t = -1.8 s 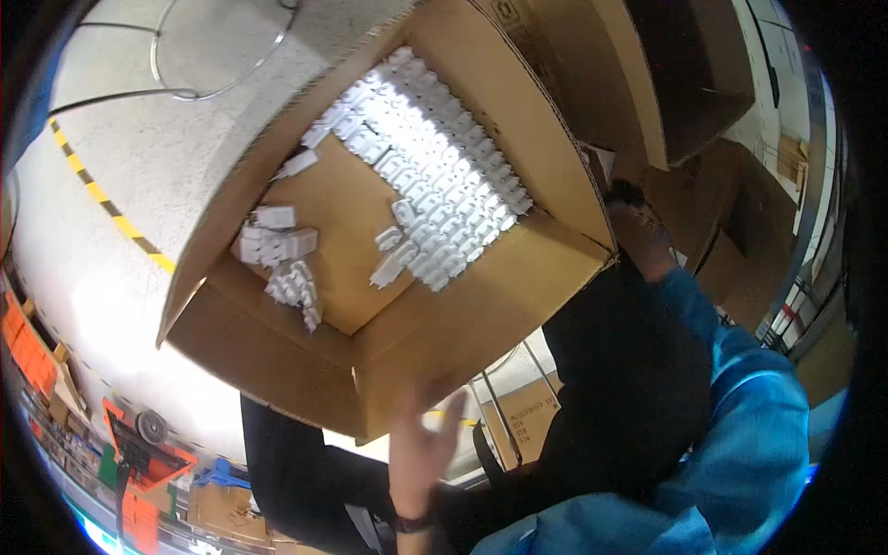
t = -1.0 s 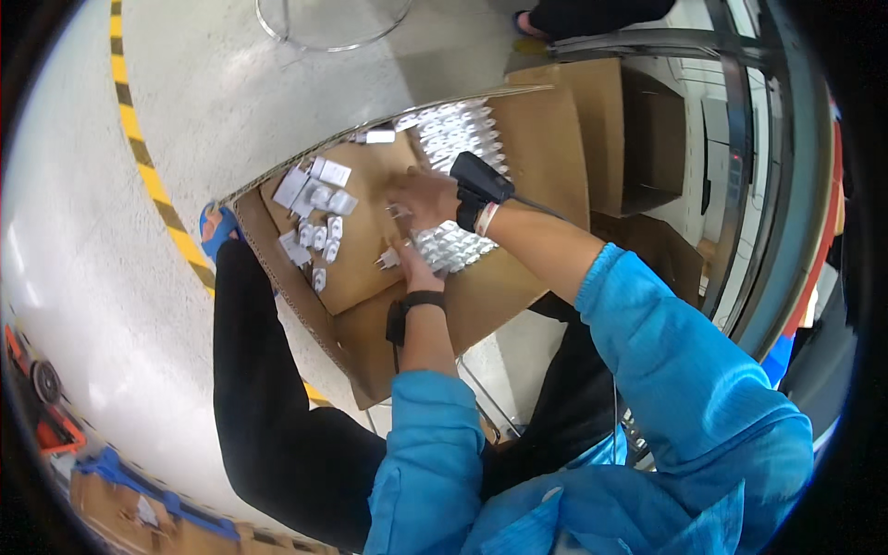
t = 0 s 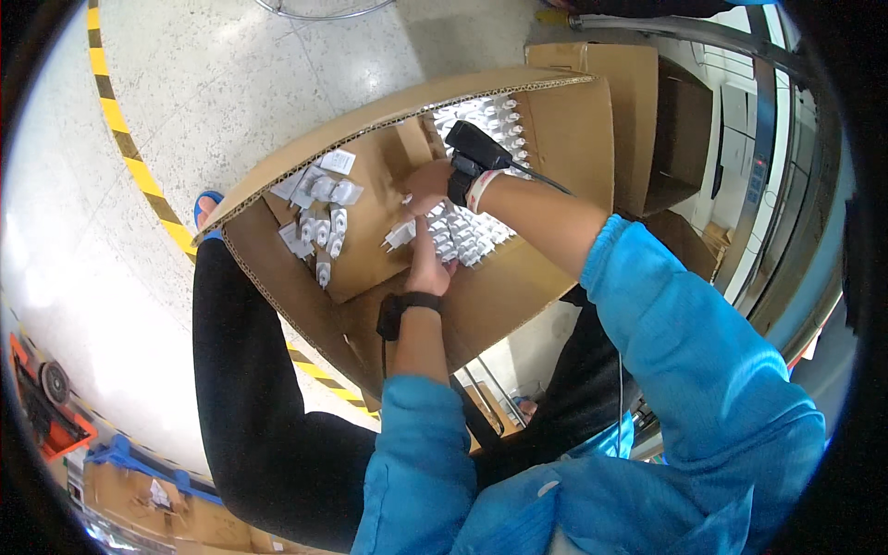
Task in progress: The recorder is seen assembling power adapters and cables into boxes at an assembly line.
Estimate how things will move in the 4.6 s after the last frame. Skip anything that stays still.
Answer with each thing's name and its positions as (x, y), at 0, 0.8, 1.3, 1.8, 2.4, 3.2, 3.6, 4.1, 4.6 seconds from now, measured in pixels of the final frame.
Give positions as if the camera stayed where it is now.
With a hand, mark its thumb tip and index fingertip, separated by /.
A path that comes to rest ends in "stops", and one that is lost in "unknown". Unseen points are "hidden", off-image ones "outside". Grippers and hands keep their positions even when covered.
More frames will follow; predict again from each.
large bunch of white power adapters: (451, 233) (447, 231) (452, 236) (777, 386) (752, 428) (735, 379) (741, 383) hidden hidden
handful of white power adapters: (320, 225) (320, 225) (320, 225) hidden hidden hidden hidden hidden (339, 215)
left hand: (415, 214)/(443, 219) (398, 221)/(441, 207) (405, 217)/(439, 212) (716, 374)/(736, 356) (756, 446)/(765, 426) (741, 403)/(747, 387) (751, 416)/(760, 400) (564, 387)/(551, 367) (457, 343)/(422, 321)
right hand: (404, 227)/(414, 199) (407, 230)/(422, 212) (412, 227)/(415, 210) (748, 471)/(772, 418) (743, 459)/(756, 444) (737, 400)/(732, 390) (744, 399)/(747, 379) (689, 535)/(708, 515) (348, 213)/(315, 186)

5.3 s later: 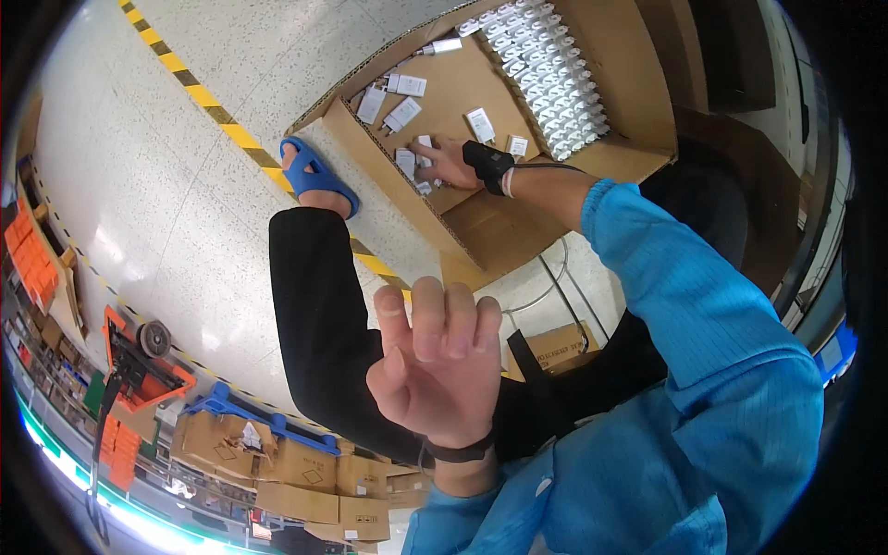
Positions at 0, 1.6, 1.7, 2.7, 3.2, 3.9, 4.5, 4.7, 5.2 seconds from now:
handful of white power adapters: (423, 164) (810, 392) (811, 389) hidden hidden hidden hidden hidden hidden
small handful of white power adapters: (488, 130) hidden hidden (487, 131) (482, 137) (479, 134) (481, 133) (699, 266) (820, 410)
left hand: (392, 361)/(377, 296) (694, 504)/(742, 462) (694, 500)/(741, 456) (511, 273)/(442, 260) (446, 251)/(395, 221) (444, 246)/(401, 217) (435, 230)/(387, 219) (490, 206)/(444, 194) (614, 310)/(632, 290)
right hand: (435, 179)/(415, 163) (810, 394)/(820, 374) (806, 393)/(818, 375) (507, 191)/(490, 155) (484, 171)/(463, 140) (480, 166)/(467, 148) (481, 186)/(476, 145) (654, 349)/(694, 305) (800, 413)/(817, 393)

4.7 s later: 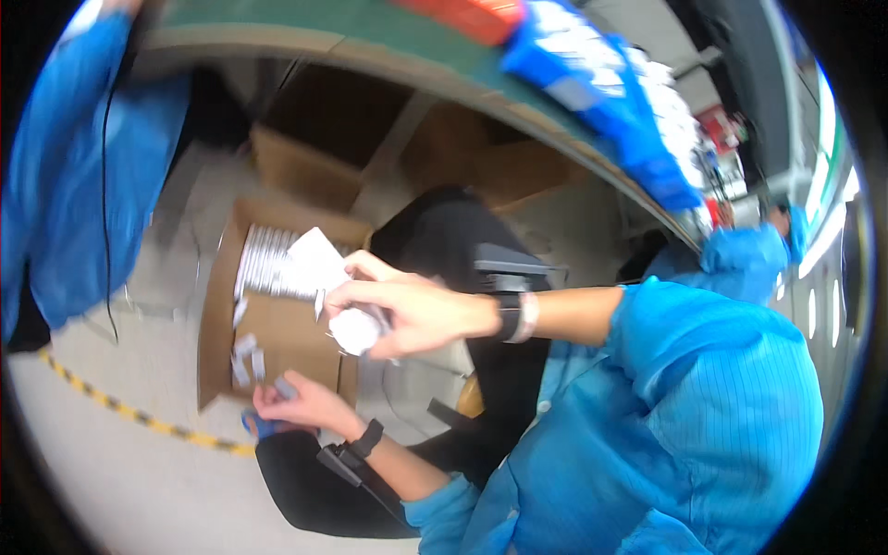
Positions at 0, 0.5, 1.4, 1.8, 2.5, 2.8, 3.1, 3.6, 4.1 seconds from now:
small handful of white power adapters: (336, 294) (681, 89) (673, 126) hidden hidden hidden hidden hidden hidden
cardboard carton of bagged cables: (486, 160) (486, 160) (486, 160) (486, 160) hidden hidden hidden (455, 205) hidden
left hand: (285, 377)/(261, 390) (414, 346)/(396, 329) (755, 332)/(762, 271) (773, 326)/(776, 282) (708, 288)/(719, 289) (720, 317)/(714, 302) (743, 324)/(711, 282) (496, 341)/(475, 317) (501, 293)/(500, 289)
right hand: (378, 351)/(335, 317) (680, 128)/(668, 96) (671, 132)/(673, 116) (675, 148)/(674, 130) (750, 310)/(761, 298) (751, 315)/(762, 299) (737, 319)/(740, 306) (501, 194)/(502, 175) (506, 187)/(506, 178)

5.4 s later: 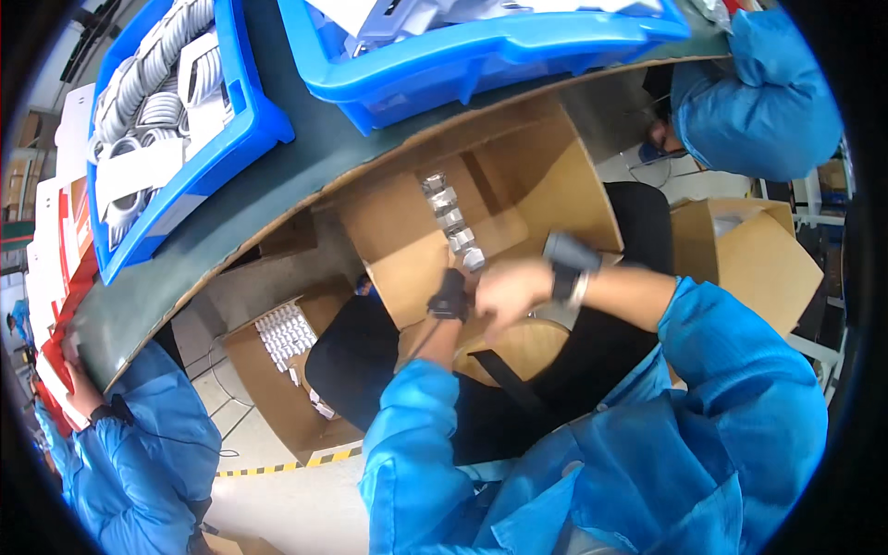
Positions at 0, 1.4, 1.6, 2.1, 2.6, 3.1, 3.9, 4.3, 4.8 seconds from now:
cardboard carton of bagged cables: (479, 222) (460, 235) (476, 228) (479, 233) (470, 232) (462, 215) (478, 222) (469, 241) (443, 240)
clear bag of coiled white cables: (452, 222) (406, 235) (419, 225) (435, 213) (423, 234) (715, 294) outside outside outside
left hand: (479, 284)/(479, 267) (426, 324)/(425, 316) (427, 321)/(426, 313) (425, 318)/(423, 310) (418, 314)/(417, 303) (407, 318)/(399, 292) (418, 317)/(415, 292) (406, 323)/(412, 292) (411, 313)/(388, 271)
right hand: (487, 321)/(495, 310) (364, 280)/(394, 241) (388, 264)/(417, 218) (427, 244)/(457, 217) (447, 241)/(454, 236) (756, 367)/(786, 313) outside (478, 235)/(488, 236) (466, 256)/(479, 246)

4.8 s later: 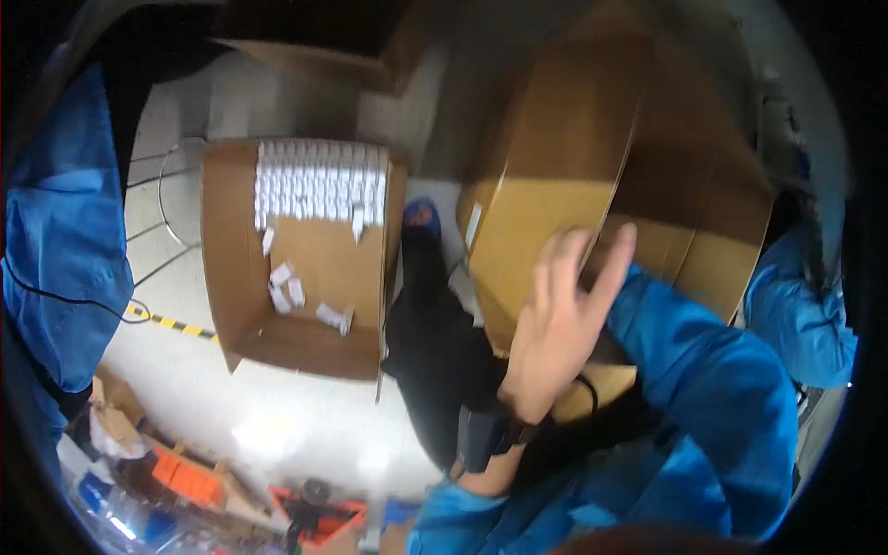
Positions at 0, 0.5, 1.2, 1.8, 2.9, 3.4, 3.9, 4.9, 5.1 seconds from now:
cardboard carton of bagged cables: (610, 222) (615, 182) (593, 119) (593, 119) hidden hidden hidden hidden hidden
clear bag of coiled white cables: (575, 195) (626, 219) hidden hidden hidden hidden hidden hidden hidden
left hand: (574, 300)/(608, 237) (516, 194)/(507, 188) (396, 9)/outside (583, 307)/(577, 288) (584, 315)/(575, 305) (601, 216)/(588, 205) (697, 247)/(684, 214) unknown
right hand: (530, 221)/(543, 219) (660, 236)/(649, 220) unknown

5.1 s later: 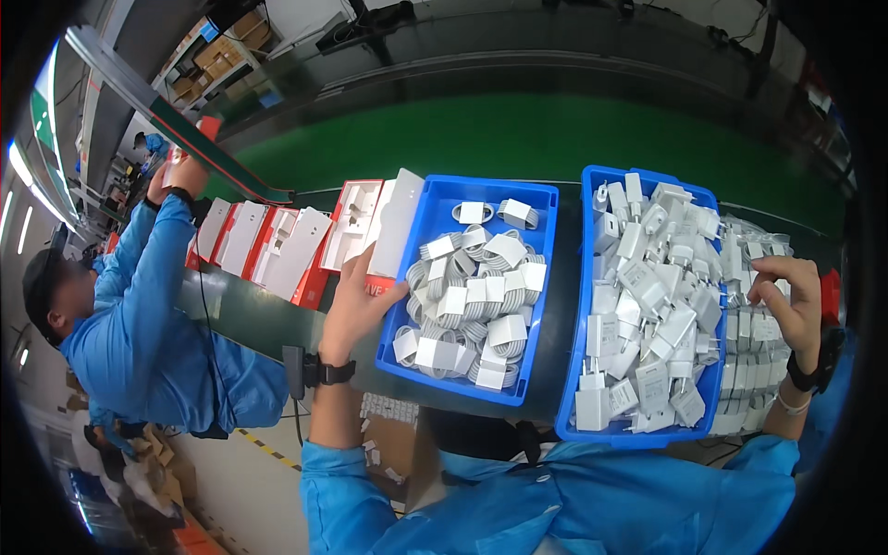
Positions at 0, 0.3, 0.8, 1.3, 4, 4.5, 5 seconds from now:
open red and white product box: (370, 233) (375, 219) (385, 198) (383, 220) (542, 118) stops
white power adapter: hidden hidden hidden hidden (841, 267) outside (516, 79)
left hand: (401, 286)/(372, 246) (389, 265)/(375, 232) (401, 243)/(379, 213) (385, 289)/(379, 240) (268, 306)/(275, 294) (294, 80)/(297, 78) (426, 208)/(431, 220)
right hand: (764, 292)/(756, 270) (763, 286)/(755, 265) (758, 283)/(748, 263) (433, 246)/(416, 209) unknown

